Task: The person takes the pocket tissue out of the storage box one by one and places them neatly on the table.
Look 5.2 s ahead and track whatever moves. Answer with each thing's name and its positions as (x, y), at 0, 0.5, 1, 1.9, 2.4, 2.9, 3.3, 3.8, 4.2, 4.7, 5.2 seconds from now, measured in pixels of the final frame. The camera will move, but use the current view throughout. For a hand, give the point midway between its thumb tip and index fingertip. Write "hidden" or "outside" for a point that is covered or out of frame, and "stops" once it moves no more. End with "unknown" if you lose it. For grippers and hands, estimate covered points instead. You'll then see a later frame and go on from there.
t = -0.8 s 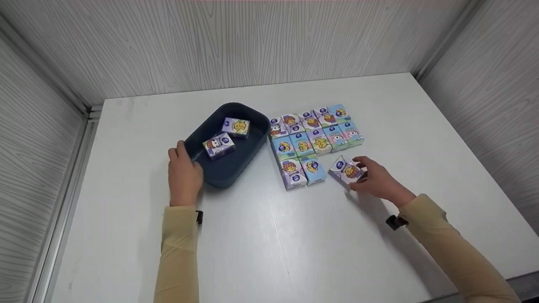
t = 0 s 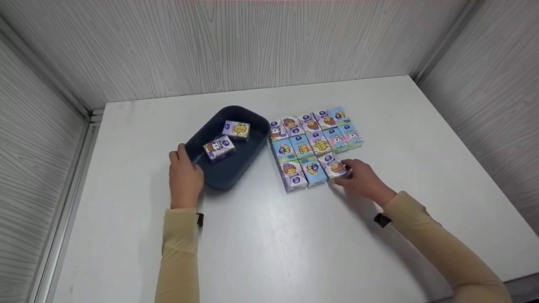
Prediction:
purple tissue pack with yellow cartoon: (236, 130) (236, 130) (236, 130) (236, 130) (236, 130) (234, 130) (233, 130) (235, 123) (252, 119) (315, 128) (357, 152)
right hand: (333, 169) (331, 167) (328, 161) (257, 132) (238, 129) (235, 128) (237, 130) (238, 123) (256, 120) (317, 130) (359, 153)

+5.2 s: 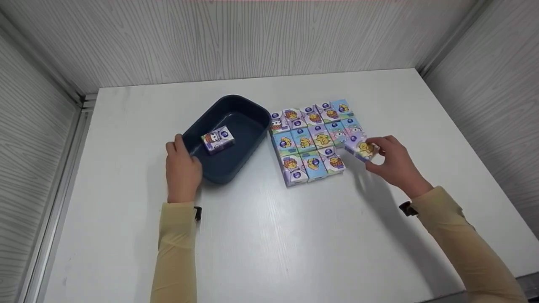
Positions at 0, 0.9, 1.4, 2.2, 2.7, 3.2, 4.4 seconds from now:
purple tissue pack with yellow cartoon: (360, 147) (349, 156) stops
purple tissue pack with white and red cartoon: (217, 140) (217, 140) (217, 140) (217, 140) (217, 140) (216, 140) (260, 122)
right hand: (362, 149) (348, 159) (349, 157) (310, 135) (245, 129) (220, 136) (260, 125)

